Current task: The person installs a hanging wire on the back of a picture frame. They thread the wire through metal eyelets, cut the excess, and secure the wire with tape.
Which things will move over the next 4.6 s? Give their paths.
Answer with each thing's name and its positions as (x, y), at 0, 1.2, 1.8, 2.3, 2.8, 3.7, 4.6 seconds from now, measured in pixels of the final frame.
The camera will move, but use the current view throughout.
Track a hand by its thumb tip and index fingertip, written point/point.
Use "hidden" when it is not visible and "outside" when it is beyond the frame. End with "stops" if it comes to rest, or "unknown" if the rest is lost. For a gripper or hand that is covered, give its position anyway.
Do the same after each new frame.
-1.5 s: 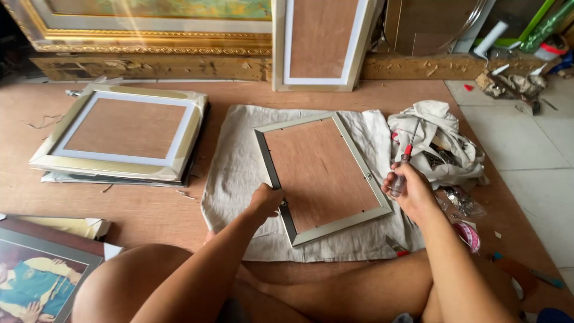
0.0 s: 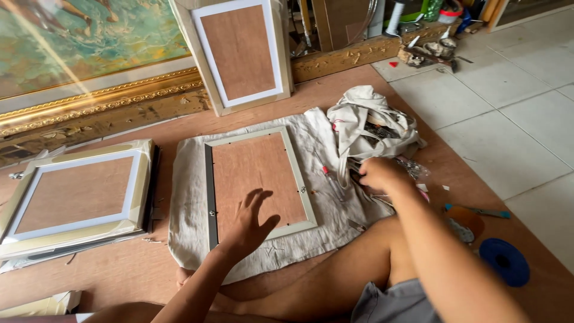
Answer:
white hanging cord: hidden hidden (480, 169) (311, 145) (270, 197) outside (315, 194)
left hand: (277, 218)/(273, 193) (480, 218)/(478, 198) (363, 113)/(366, 122) (155, 140)/(162, 146) (186, 200)/(175, 208) outside (231, 180)/(207, 190)
right hand: (362, 181)/(362, 175) (465, 207)/(462, 217) outside (480, 152)/(469, 152) (359, 180)/(361, 179) outside (405, 187)/(399, 186)

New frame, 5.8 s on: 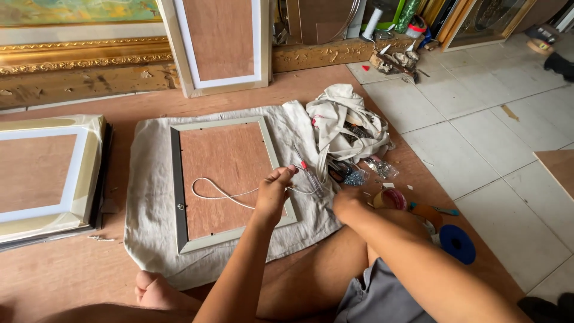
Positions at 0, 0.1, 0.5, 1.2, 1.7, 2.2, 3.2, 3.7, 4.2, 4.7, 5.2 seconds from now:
white hanging cord: (235, 199) (230, 197) (231, 197) (235, 194) (235, 193) (234, 194) (234, 194) (234, 195) (234, 193) (229, 193) (241, 220)
red utility knife: hidden (330, 213) (331, 163) (329, 182) (333, 179) (331, 179) (329, 182) (354, 194) (347, 204) stops
left hand: (293, 168)/(297, 173) (283, 169)/(283, 173) (284, 173)/(289, 164) (295, 183)/(291, 177) (294, 183)/(288, 176) (295, 186)/(290, 179) (302, 189)/(297, 180) (295, 189)/(290, 176) (284, 169)/(282, 161) (276, 158)/(275, 157) (237, 191)/(237, 191)
right hand: (344, 192)/(352, 193) (338, 225)/(341, 217) (335, 168)/(328, 171) (329, 189)/(324, 175) (336, 187)/(330, 173) (334, 187)/(328, 174) (329, 191)/(326, 175) (346, 205)/(356, 199) (325, 177)/(329, 186) (313, 161)/(315, 158) (250, 186)/(248, 174)

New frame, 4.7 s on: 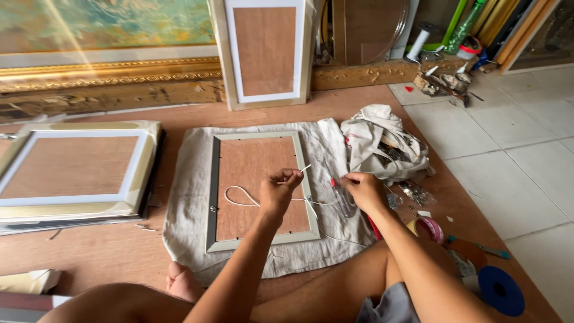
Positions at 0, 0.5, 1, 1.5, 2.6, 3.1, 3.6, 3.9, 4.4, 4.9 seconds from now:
white hanging cord: (256, 203) (262, 229) (267, 232) (258, 217) (249, 224) (245, 226) stops
left hand: (302, 174)/(301, 173) (261, 202)/(261, 201) (270, 209)/(270, 201) (222, 211)/(205, 220) (221, 220)/(229, 216) stops
right hand: (339, 181)/(342, 178) (272, 198)/(272, 187) (271, 201)/(273, 198) (311, 193)/(313, 197) (237, 209)/(233, 213) (235, 212)/(236, 213) (236, 211)/(237, 214) (235, 211)/(235, 215) (236, 212)/(234, 215) (231, 210)/(227, 212)

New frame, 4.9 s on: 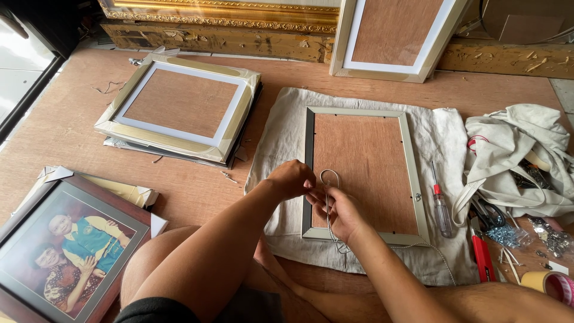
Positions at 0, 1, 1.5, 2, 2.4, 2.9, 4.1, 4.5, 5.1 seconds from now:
white hanging cord: (329, 208) (331, 179) (332, 177) (332, 175) (332, 176) (328, 196) (343, 219) (360, 218) (358, 202)
left hand: (305, 191)/(315, 189) (304, 189)/(314, 187) (303, 189)/(314, 188) (304, 191)/(314, 187) (303, 185)/(306, 186) (303, 151)/(305, 151) (339, 184)/(336, 183) (350, 200)/(350, 199) (350, 193)/(354, 183)
right hand: (322, 184)/(316, 184) (316, 197)/(316, 185) (314, 192)/(316, 175) (312, 193)/(315, 173) (313, 196)/(314, 175) (349, 202)/(349, 190) (355, 214)/(355, 225) (381, 207)/(369, 195) (370, 206)/(364, 204)

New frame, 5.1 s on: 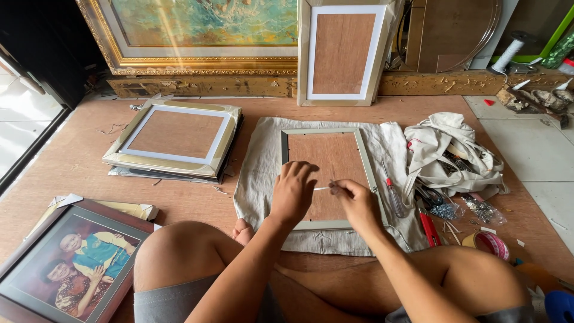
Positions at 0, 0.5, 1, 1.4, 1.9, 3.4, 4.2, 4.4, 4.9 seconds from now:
silver picture frame with plywood back and eyelets: (329, 178) (329, 178) (327, 174) (313, 173) (307, 187) (305, 182) stops
white hanging cord: (323, 188) (349, 168) (329, 180) (321, 179) (342, 193) (343, 208) stops
left hand: (315, 180)/(318, 173) (300, 164)/(305, 178) (280, 161)/(283, 177) (272, 166)/(273, 180) (300, 195)/(289, 200) (354, 185)/(350, 185) stops
right hand: (333, 191)/(329, 190) (407, 160)/(403, 151) (373, 180)/(377, 183) (371, 178)/(375, 180) (381, 173)/(383, 174) (360, 189)/(363, 192) (351, 187)/(356, 192) stops

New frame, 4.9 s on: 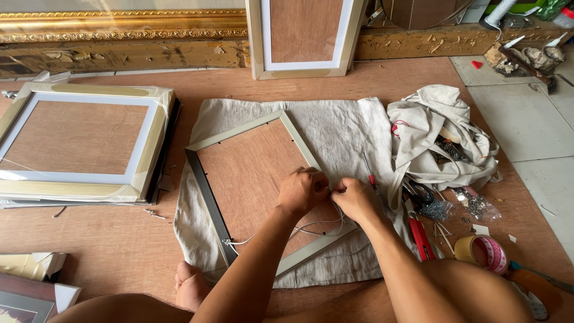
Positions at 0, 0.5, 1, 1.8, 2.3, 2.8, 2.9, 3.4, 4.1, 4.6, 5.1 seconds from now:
white hanging cord: (312, 223) (311, 223) (316, 195) (250, 233) (249, 233) (249, 232) (251, 231) (248, 233) (249, 232) (256, 229) (258, 225)
left hand: (327, 190)/(323, 187) (322, 187)/(328, 185) (329, 150)/(336, 150) (326, 198)/(330, 186) (325, 189)/(325, 185) (325, 183)/(333, 182) (324, 184)/(329, 184) (326, 175)/(328, 174) (325, 176)/(321, 162) (329, 183)/(321, 157) (331, 179)/(325, 164)
right hand: (329, 194)/(334, 197) (328, 190)/(332, 191) (343, 158)/(337, 156) (338, 195)/(341, 197) (330, 195)/(337, 199) (330, 189)/(334, 190) (330, 189)/(336, 187) (326, 180)/(327, 178) (343, 173)/(341, 172) (337, 176)/(348, 169) (339, 173)/(344, 166)

